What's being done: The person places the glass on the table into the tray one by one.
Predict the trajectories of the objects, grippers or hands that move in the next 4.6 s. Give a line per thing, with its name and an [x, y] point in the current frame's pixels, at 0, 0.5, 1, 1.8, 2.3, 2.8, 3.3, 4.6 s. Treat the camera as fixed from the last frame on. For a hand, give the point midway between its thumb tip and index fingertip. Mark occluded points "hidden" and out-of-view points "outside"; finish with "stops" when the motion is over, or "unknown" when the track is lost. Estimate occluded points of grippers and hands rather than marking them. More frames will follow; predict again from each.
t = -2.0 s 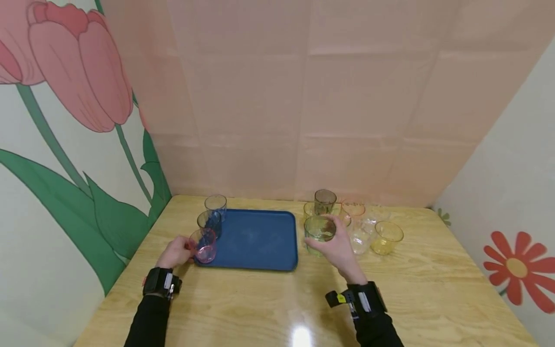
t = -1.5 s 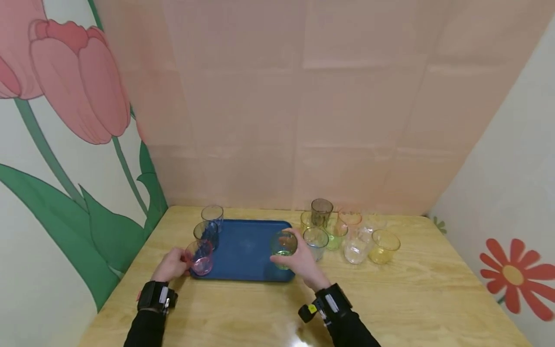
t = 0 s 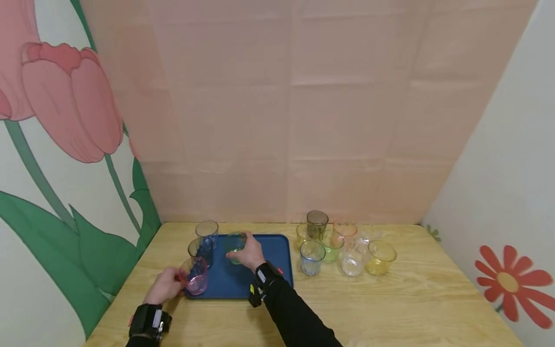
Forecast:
green glass: [237, 248] [235, 244] [233, 240] [232, 237] stops
right hand: [248, 243] [249, 239] [247, 236] [247, 233] [248, 230] [246, 232] [256, 236] [269, 240]

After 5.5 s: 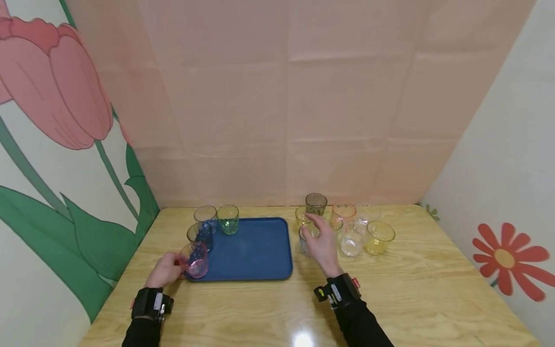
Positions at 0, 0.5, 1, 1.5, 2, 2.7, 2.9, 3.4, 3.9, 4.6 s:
light blue glass: [307, 240] [309, 239] [305, 240] [304, 240] [302, 240] [298, 237] [296, 237] [278, 237] [258, 241] [234, 238]
right hand: [318, 221] [322, 225] [318, 229] [318, 234] [315, 234] [307, 231] [304, 229] [288, 231] [267, 235] [245, 233]

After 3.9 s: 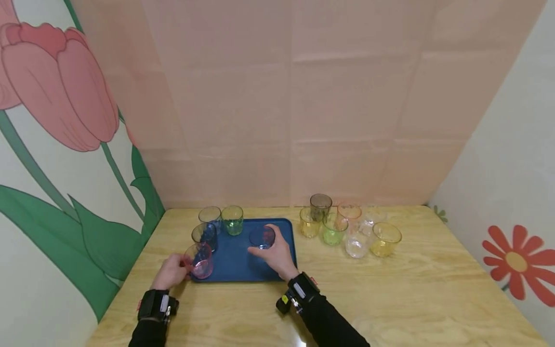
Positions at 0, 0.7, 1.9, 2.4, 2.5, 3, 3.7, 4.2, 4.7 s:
light blue glass: [262, 242] [238, 239] [229, 238] stops
right hand: [272, 236] [249, 234] [243, 235] [243, 236] [243, 236] [244, 238] [260, 239] [273, 235] [280, 236]

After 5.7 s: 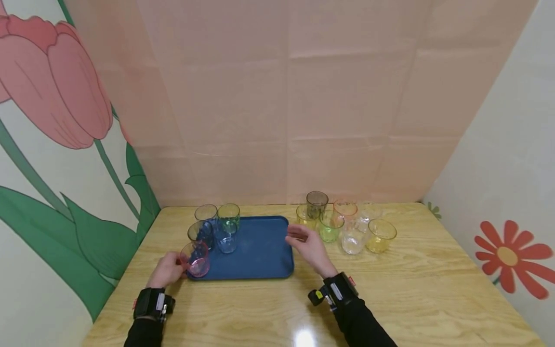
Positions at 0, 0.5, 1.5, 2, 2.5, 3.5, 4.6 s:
wide amber glass: [381, 235] [381, 235] [381, 235] [381, 235] [380, 235] [392, 232] [361, 218]
right hand: [301, 233] [318, 226] [377, 213] [401, 221] [398, 228] [405, 222] [366, 208]

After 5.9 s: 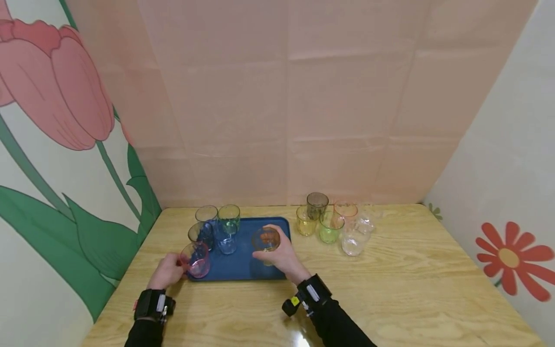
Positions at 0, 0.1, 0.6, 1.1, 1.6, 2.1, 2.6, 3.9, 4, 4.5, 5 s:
wide amber glass: [266, 246] [265, 246] [255, 250] [242, 255] [231, 258] [224, 259] stops
right hand: [273, 239] [272, 239] [263, 244] [252, 249] [243, 255] [237, 256] [235, 256] [253, 259] [256, 257] [275, 243] [297, 230]

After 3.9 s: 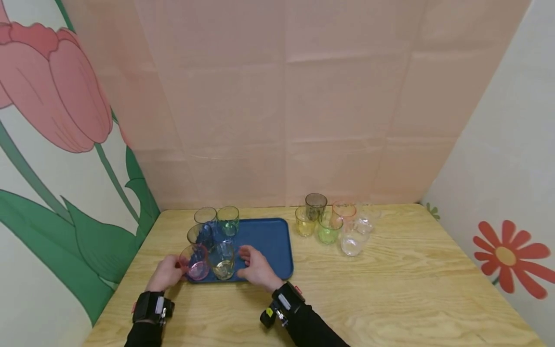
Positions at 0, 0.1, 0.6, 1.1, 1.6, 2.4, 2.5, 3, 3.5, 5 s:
clear glass: [352, 238] [352, 238] [352, 238] [352, 238] [352, 238] [352, 238] [352, 238] [353, 237] [355, 236] [293, 223]
right hand: [253, 260] [256, 258] [274, 243] [296, 231] [328, 220] [362, 223] [363, 224] [366, 232] [368, 227] [302, 215]

